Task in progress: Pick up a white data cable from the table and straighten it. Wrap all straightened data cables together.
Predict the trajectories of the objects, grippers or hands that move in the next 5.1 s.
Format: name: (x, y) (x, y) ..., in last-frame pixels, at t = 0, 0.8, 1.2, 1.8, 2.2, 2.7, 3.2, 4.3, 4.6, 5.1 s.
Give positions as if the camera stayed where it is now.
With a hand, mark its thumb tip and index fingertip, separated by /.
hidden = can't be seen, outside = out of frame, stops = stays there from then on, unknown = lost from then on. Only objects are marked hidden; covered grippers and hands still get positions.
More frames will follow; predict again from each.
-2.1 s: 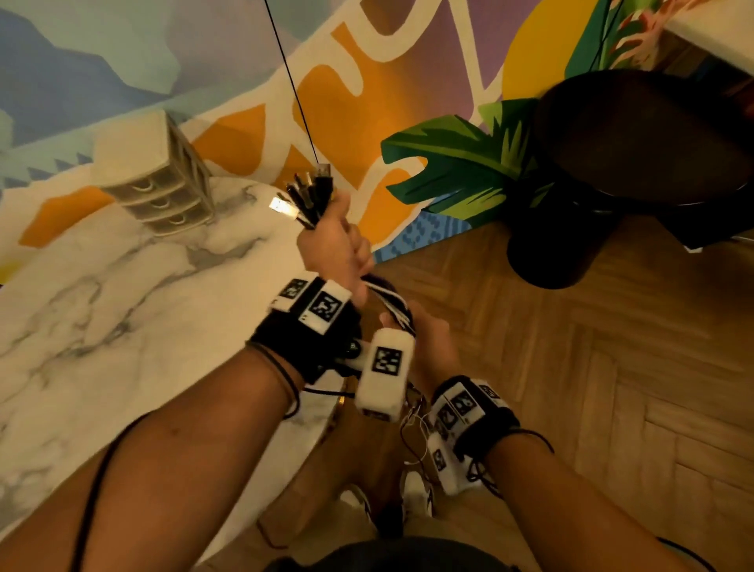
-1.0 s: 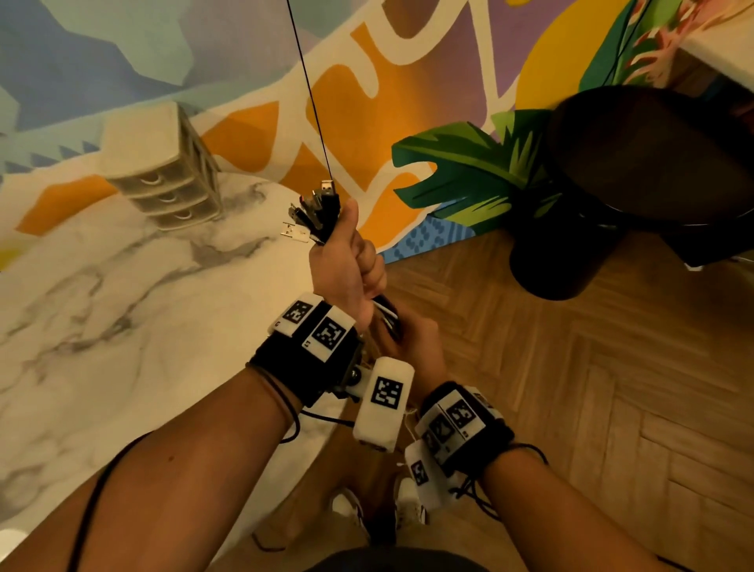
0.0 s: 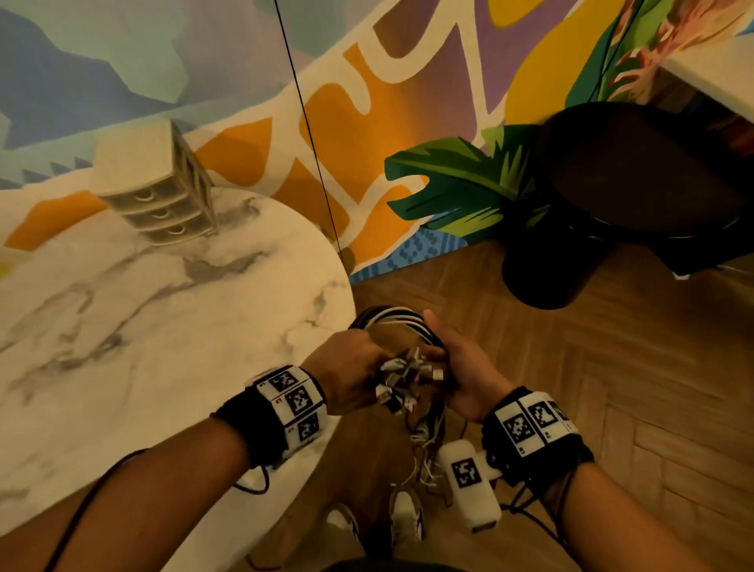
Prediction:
bundle of black and white data cables: (398, 354) (405, 317) (410, 312) (407, 310) (413, 327) (417, 302) (392, 304) (382, 363) (355, 357) (376, 287)
left hand: (392, 382)/(384, 380) (412, 281)/(417, 289) (430, 278)/(435, 295) (442, 300)/(441, 302) (427, 298)/(423, 302) (449, 315)/(449, 315) (409, 272)/(402, 309) (393, 330)/(367, 345) (384, 300)/(342, 321) (375, 239)/(369, 290)
right hand: (425, 309)/(419, 350) (429, 307)/(401, 363) (384, 366)/(420, 369) (400, 345)/(401, 356) (399, 351)/(391, 347) (405, 363)/(424, 354) (400, 385)/(412, 397) (517, 439)/(525, 441) (524, 448)/(532, 440) (422, 388)/(432, 323)

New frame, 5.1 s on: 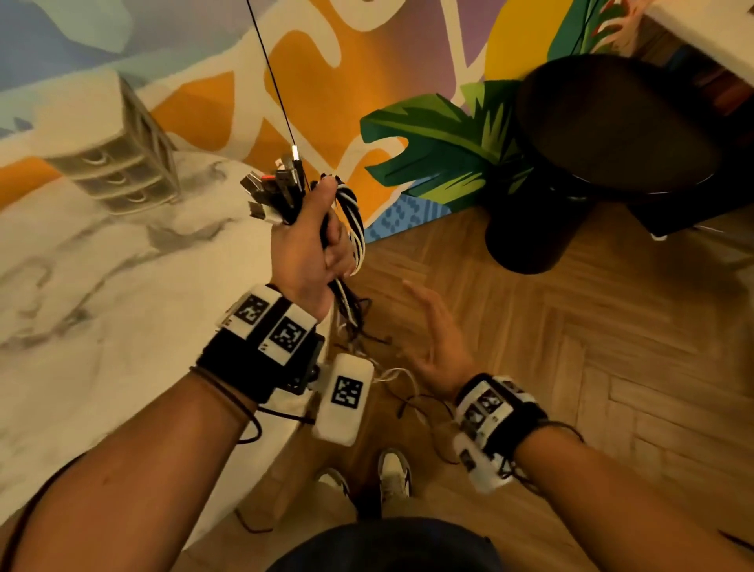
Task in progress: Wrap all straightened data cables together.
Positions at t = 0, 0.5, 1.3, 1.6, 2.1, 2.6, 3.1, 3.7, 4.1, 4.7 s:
bundle of black and white data cables: (336, 236) (325, 192) (385, 323) (379, 354) (381, 314) (388, 286) (369, 303) (354, 280) (360, 298) (364, 314)
left hand: (332, 184)/(329, 239) (298, 143)/(323, 194) (412, 337)/(397, 349) (369, 377)/(361, 370) (381, 335)/(363, 333) (386, 291)/(385, 303) (398, 294)/(399, 322) (373, 271)/(389, 252) (362, 292)/(353, 306) (357, 303)/(348, 328)
right hand: (395, 345)/(404, 279) (340, 287)/(350, 291) (392, 350)/(414, 372) (386, 316)/(410, 350) (392, 279)/(408, 307) (399, 310)/(393, 316) (384, 327)/(384, 319) (335, 363)/(334, 369) (353, 373)/(346, 365) (390, 375)/(407, 384)

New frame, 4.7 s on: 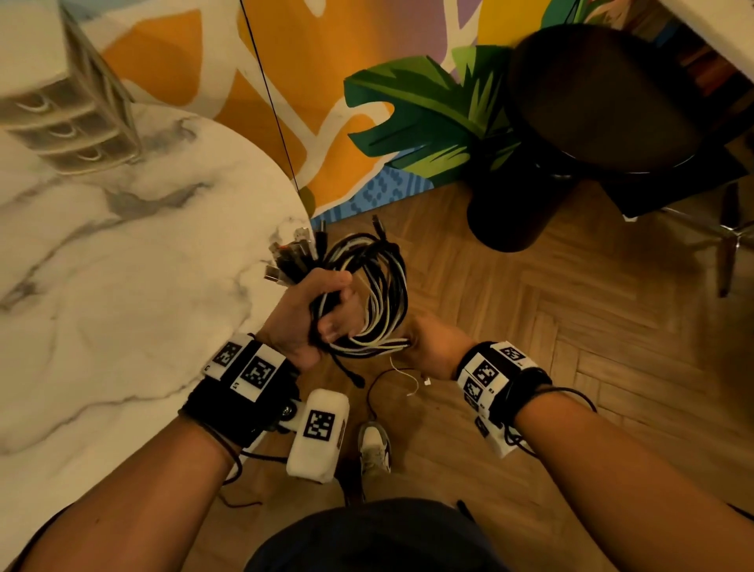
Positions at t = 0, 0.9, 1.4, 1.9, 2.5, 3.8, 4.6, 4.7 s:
bundle of black and white data cables: (359, 289) (352, 290) (356, 294) (353, 304) (353, 289) (341, 279) (365, 324) (364, 318)
left hand: (358, 277)/(346, 304) (359, 261)/(352, 288) (363, 288)/(365, 294) (354, 289)/(346, 312) (353, 274)/(345, 288) (329, 268)/(314, 283) (377, 355)/(384, 347) (368, 342)/(376, 334)
right hand: (383, 353)/(399, 361) (370, 227)/(355, 257) (375, 238)/(362, 266) (379, 242)/(358, 276) (375, 282)/(365, 277) (381, 332)/(359, 311) (399, 331)/(419, 336) (399, 325)/(415, 333)

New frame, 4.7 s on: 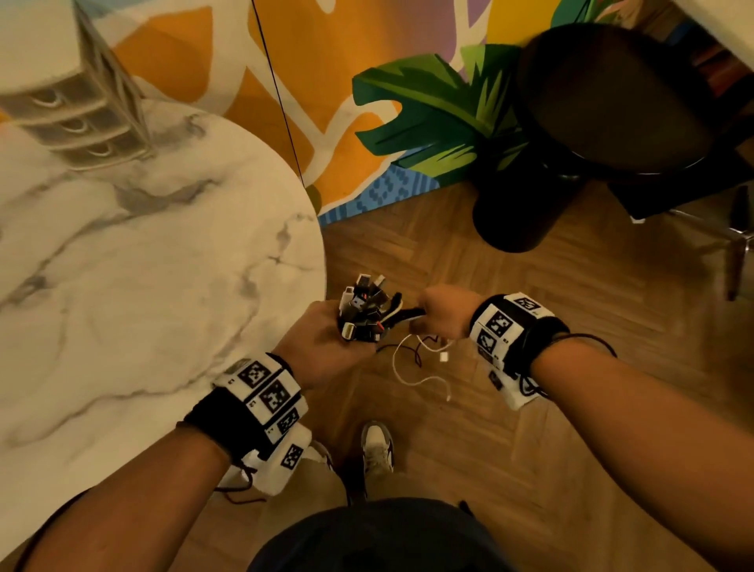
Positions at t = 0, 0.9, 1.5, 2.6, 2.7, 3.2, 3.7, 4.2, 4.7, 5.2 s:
bundle of black and white data cables: (372, 316) (360, 281) (359, 288) (351, 285) (347, 283) (351, 289) (352, 297) (356, 306) (308, 242) (281, 225)
left hand: (377, 340)/(385, 332) (381, 264)/(388, 262) (377, 291)/(387, 288) (363, 281)/(366, 273) (355, 277)/(361, 270) (364, 283)/(374, 282) (366, 298)/(373, 296) (372, 309)/(371, 308) (308, 246)/(310, 242) (298, 236)/(292, 227)
right hand: (407, 324)/(423, 331) (380, 267)/(361, 268) (360, 297)/(375, 238) (356, 272)/(364, 246) (347, 308)/(369, 238) (348, 304)/(370, 249) (363, 297)/(361, 273) (374, 246)/(354, 278) (370, 296)/(348, 310) (408, 271)/(414, 293)

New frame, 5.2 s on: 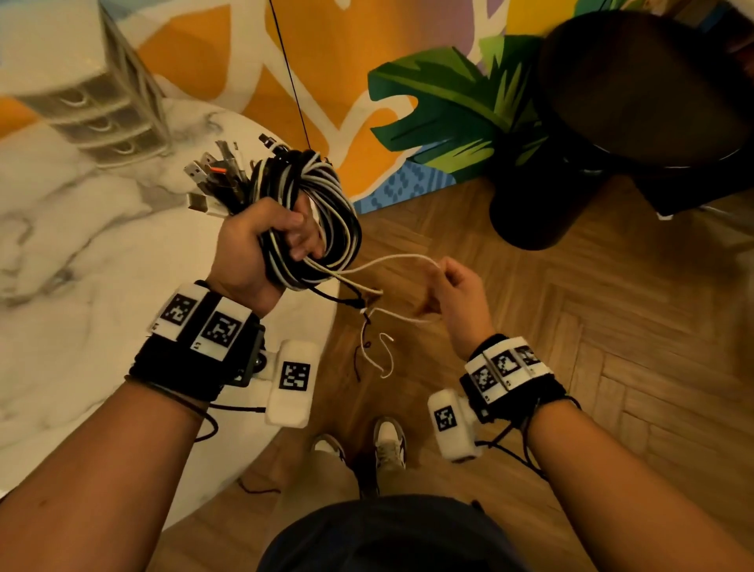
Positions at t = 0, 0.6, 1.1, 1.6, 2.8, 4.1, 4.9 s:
bundle of black and white data cables: (295, 218) (253, 144) (212, 130) (296, 165) (326, 203) (350, 270) (369, 282)
left hand: (310, 228)/(304, 220) (275, 163)/(273, 163) (245, 141)/(224, 139) (315, 181)/(308, 176) (337, 218)/(332, 216) (362, 287)/(364, 286) (388, 309)/(385, 312)
right hand: (421, 266)/(426, 287) (505, 340)/(513, 358) (559, 378)/(553, 382) (472, 364)/(469, 332) (363, 354)/(344, 364) (382, 299)/(387, 298) (368, 234)/(379, 263)

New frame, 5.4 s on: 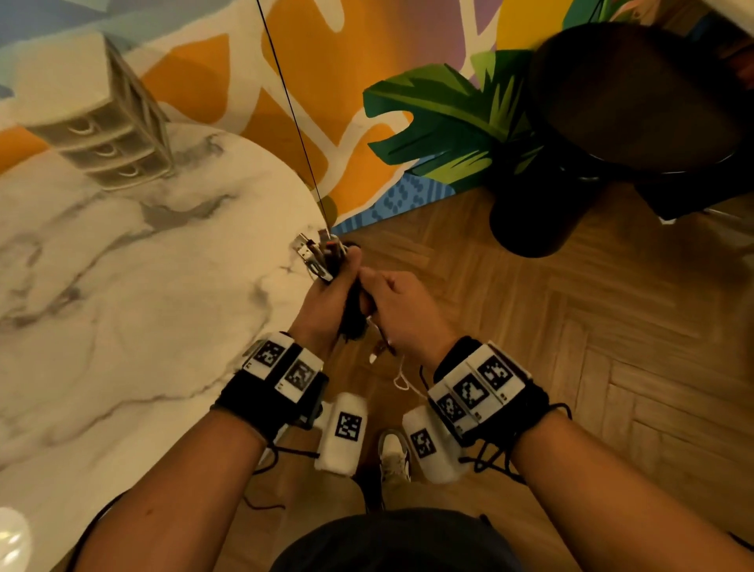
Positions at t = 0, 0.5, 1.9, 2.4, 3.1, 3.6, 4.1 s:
bundle of black and white data cables: (344, 285) (337, 270) (335, 270) (334, 300) (366, 323) (362, 303) (355, 307)
left hand: (362, 250)/(371, 268) (349, 261)/(362, 246) (334, 268)/(373, 258) (345, 314)/(378, 309) (377, 363)/(389, 339) (392, 320)/(396, 310) (378, 318)/(380, 317)
right hand: (364, 267)/(365, 309) (334, 340)/(333, 356) (364, 358)/(365, 374) (382, 317)/(386, 326) (398, 314)/(409, 329) (385, 279)/(374, 290) (383, 294)/(362, 312)

